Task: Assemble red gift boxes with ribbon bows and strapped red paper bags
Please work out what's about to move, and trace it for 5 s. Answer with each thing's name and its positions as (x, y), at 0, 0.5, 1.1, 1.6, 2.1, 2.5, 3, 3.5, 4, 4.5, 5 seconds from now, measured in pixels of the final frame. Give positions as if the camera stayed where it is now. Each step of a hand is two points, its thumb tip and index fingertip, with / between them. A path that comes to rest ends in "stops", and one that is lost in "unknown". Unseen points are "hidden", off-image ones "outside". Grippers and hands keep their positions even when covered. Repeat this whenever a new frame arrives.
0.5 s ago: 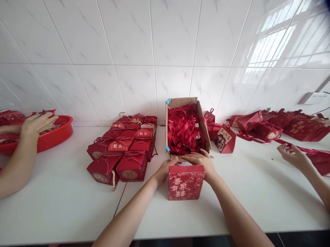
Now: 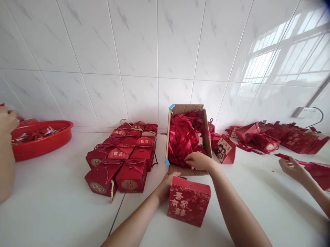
cardboard box of red ribbons: (188, 139) (188, 139) (188, 139) (188, 139) (188, 139) (188, 139) (188, 139) (188, 139) (188, 139) (187, 142) (188, 146)
left hand: (181, 168)/(184, 172) (181, 167)/(182, 173) (180, 170)/(183, 175) (179, 170)/(183, 174) (179, 170)/(180, 176) (178, 169)/(185, 174) (178, 168)/(188, 180) (181, 169)/(188, 177) stops
right hand: (185, 162)/(186, 165) (184, 155)/(181, 151) (180, 157)/(183, 155) (182, 155)/(184, 153) (181, 157)/(183, 155) (182, 158)/(183, 155) (182, 155)/(185, 153) (184, 152)/(187, 151) (183, 152)/(185, 151) (185, 144)/(186, 146) (207, 132)/(207, 134)

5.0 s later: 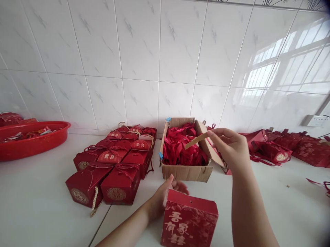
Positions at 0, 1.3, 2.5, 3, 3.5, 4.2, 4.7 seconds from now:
tan handle strap: (196, 140) (193, 144) (175, 115) (171, 119) (197, 121) (203, 139) (192, 128)
right hand: (207, 133)/(208, 136) (217, 149)/(220, 141) (187, 150)/(186, 147) (185, 150)/(185, 151) (184, 151)/(187, 150) (188, 151)/(187, 151) (187, 152)/(186, 149)

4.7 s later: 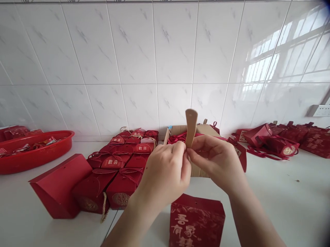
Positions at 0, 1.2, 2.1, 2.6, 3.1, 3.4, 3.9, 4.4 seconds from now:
tan handle strap: (191, 128) (209, 120) (182, 139) (180, 150) (186, 156) (187, 187) (248, 116) (282, 121)
left hand: (182, 155)/(186, 160) (186, 161)/(191, 168) (188, 170)/(190, 185) (186, 177)/(188, 195) (185, 179)/(186, 196) (186, 162)/(188, 185) (192, 202)/(192, 191) (187, 215)/(191, 206)
right hand: (188, 153)/(186, 150) (192, 165)/(189, 149) (207, 183)/(191, 180) (207, 179)/(203, 199) (203, 185)/(200, 198) (199, 177)/(193, 181) (267, 120)/(271, 124) (309, 129)/(317, 132)

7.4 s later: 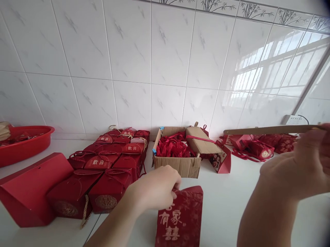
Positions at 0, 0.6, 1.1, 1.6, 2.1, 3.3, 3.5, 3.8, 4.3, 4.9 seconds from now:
red printed paper bag: (180, 218) (178, 151) (171, 155) (174, 142) (181, 150) (182, 156) (180, 158) (184, 157) (192, 157) (194, 157)
tan handle strap: hidden (184, 164) (169, 164) (168, 151) (179, 165) (142, 148) (145, 157) (161, 172) (164, 169) (165, 170)
left hand: (168, 194)/(172, 199) (166, 139)/(165, 141) (166, 135)/(163, 133) (169, 141)/(171, 137) (175, 148)/(177, 140) (128, 143)/(138, 139) unknown

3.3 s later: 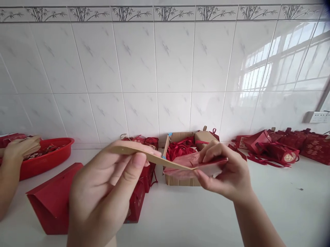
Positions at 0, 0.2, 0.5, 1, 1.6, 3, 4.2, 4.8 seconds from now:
red printed paper bag: (195, 165) (193, 167) (197, 166) (206, 167) (208, 166) (206, 159) (208, 158) (205, 161)
tan handle strap: (155, 158) (158, 167) (175, 183) (178, 179) (179, 180) (186, 194) (176, 187) (179, 195)
right hand: (196, 170)/(210, 166) (192, 175)/(206, 170) (195, 176)/(208, 171) (199, 176)/(214, 172) (200, 176)/(215, 172) (204, 172)/(216, 174) (203, 172)/(217, 184) (212, 178)/(228, 198)

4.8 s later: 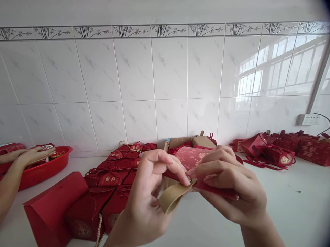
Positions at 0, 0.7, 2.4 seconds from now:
red printed paper bag: (196, 165) (203, 168) (213, 172)
tan handle strap: (173, 197) (172, 216) (194, 224)
left hand: (183, 186)/(173, 168) (179, 206)/(169, 188) (181, 238)/(189, 222)
right hand: (204, 180)/(216, 197) (202, 185)/(212, 212) (199, 218)/(202, 223)

